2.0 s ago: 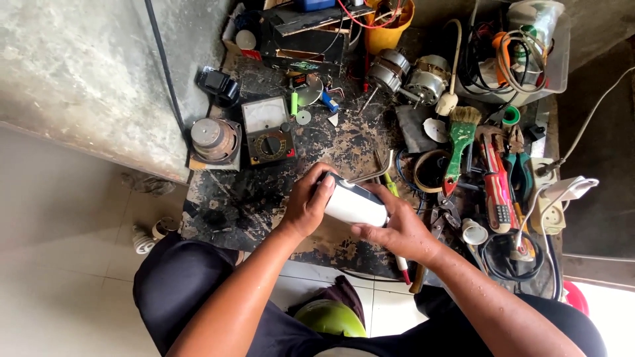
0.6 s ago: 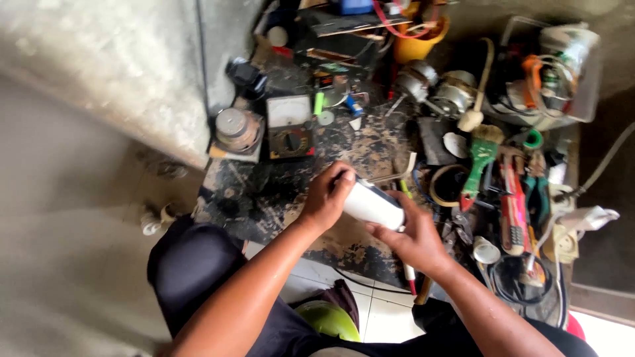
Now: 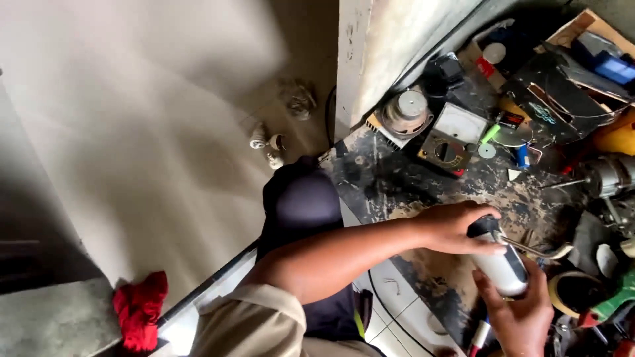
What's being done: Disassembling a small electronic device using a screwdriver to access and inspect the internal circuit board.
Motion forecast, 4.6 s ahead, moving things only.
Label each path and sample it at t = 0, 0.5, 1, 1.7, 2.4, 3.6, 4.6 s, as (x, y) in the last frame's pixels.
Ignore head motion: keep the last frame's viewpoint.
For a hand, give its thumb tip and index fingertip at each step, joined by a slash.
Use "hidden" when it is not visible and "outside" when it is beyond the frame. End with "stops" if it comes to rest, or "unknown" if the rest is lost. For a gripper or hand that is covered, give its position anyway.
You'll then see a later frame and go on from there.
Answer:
white plastic pump casing: (500, 268) (498, 265) (490, 266) (492, 266) (486, 261) (470, 252) (468, 249)
pump assembly with metal spout and circuit board: (485, 231) (483, 233) (479, 234) (475, 235) (474, 231) (463, 226) (464, 223)
left hand: (502, 251)/(499, 221) (496, 256)/(507, 232) (491, 250)/(493, 232) (488, 251)/(489, 235) (479, 244)/(485, 227) (458, 233)/(465, 221) (469, 238)/(478, 213)
right hand: (479, 274)/(516, 262) (476, 274)/(521, 247) (469, 276)/(508, 251) (475, 281)/(508, 247) (474, 277)/(511, 248) (472, 277)/(500, 249) (458, 273)/(486, 243)

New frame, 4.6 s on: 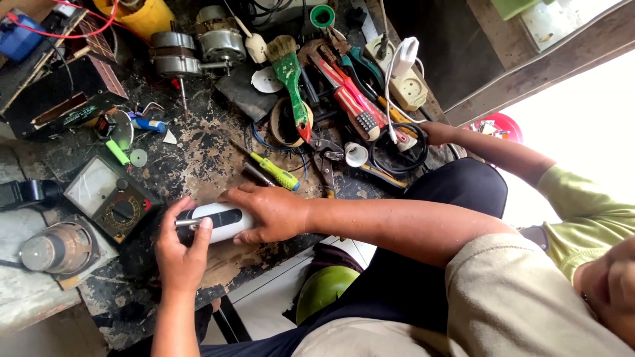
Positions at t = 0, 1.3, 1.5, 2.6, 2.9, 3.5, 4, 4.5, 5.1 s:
white plastic pump casing: (222, 221) (224, 219) (223, 218) (222, 222) (224, 221) (228, 218) (230, 212) (224, 215) (219, 187)
pump assembly with metal spout and circuit board: (188, 226) (193, 226) (196, 222) (192, 225) (194, 225) (194, 223) (199, 219) (199, 216) (197, 205)
left hand: (206, 222)/(189, 199) (209, 218)/(200, 200) (206, 216)/(202, 197) (201, 220)/(205, 201) (201, 219)/(205, 201) (199, 218)/(202, 199) (196, 214)/(205, 199) (190, 214)/(201, 203) (189, 215)/(193, 199)
right hand: (240, 242)/(220, 200) (236, 241)/(225, 202) (236, 240)/(225, 200) (235, 244)/(217, 197) (237, 242)/(218, 197) (240, 239)/(217, 196) (242, 228)/(219, 190) (235, 233)/(213, 191) (219, 205)/(202, 157)

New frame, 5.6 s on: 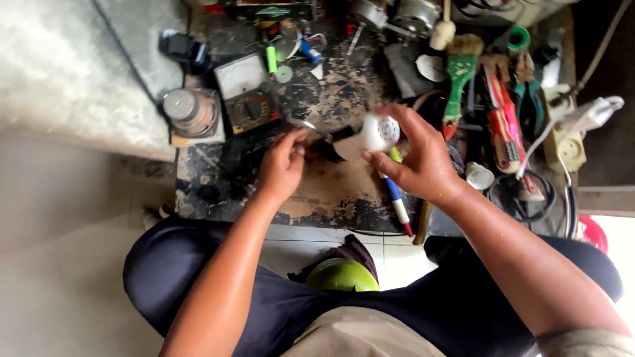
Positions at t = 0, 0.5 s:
left hand: (303, 149)/(307, 132) (317, 164)/(330, 133)

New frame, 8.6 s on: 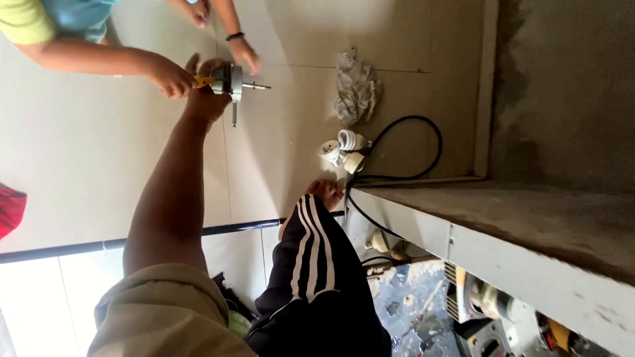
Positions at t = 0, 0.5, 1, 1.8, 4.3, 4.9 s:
left hand: (227, 97)/(223, 63) (247, 189)/(224, 161) outside (403, 329)/(414, 296) (214, 85)/(215, 83) (269, 234)/(271, 218)

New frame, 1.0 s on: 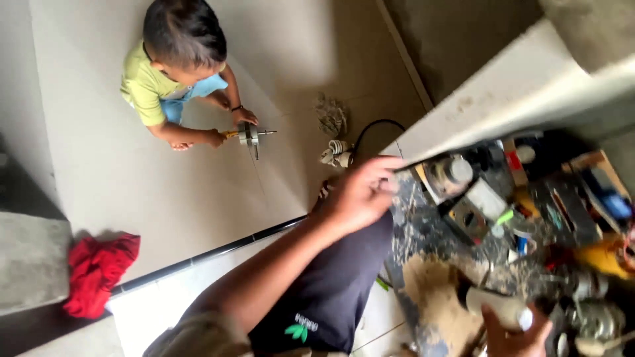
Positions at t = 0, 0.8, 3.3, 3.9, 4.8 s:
white plastic pump casing: (499, 308) (507, 335) (527, 345) (507, 310) (516, 343)
pump assembly with metal spout and circuit board: (464, 295) (479, 306) (487, 324) (473, 293) (496, 313)
left hand: (393, 187)/(404, 163) (370, 172)/(370, 156) (243, 136)/(243, 136) (298, 195)/(297, 190) (464, 323)/(510, 304)
right hand: (485, 309)/(529, 311) (499, 347)/(538, 348) (515, 356)/(558, 334) (496, 311)/(534, 305) (505, 352)/(552, 354)

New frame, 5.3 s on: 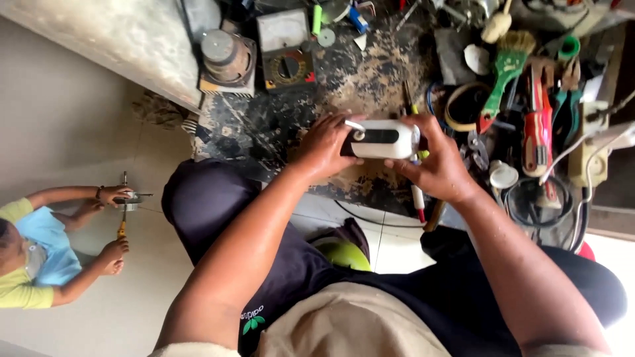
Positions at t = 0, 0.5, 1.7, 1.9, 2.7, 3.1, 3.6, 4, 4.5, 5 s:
white plastic pump casing: (383, 140) (403, 144) (462, 136) (602, 91) (482, 75) (463, 85) (434, 86) stops
pump assembly with metal spout and circuit board: (349, 140) (354, 144) (362, 144) (359, 142) (358, 120) (358, 119) (367, 117) (374, 124) (377, 130) (372, 133)
left hand: (357, 166)/(363, 117) (354, 163)/(364, 120) (364, 164)/(369, 125) (362, 166)/(367, 124) (359, 149)/(348, 111) (358, 143)/(344, 120) (367, 141)/(349, 118) (371, 149)/(354, 125) (379, 155)/(363, 121) (373, 157)/(362, 125)
right hand: (387, 161)/(407, 117) (406, 170)/(424, 120) (457, 172)/(487, 115) (567, 130)/(634, 75) (465, 120)/(486, 69) (450, 126)/(462, 77) (419, 128)/(422, 113) (417, 123)/(417, 114) (418, 121)/(417, 120) (401, 137)/(405, 137)

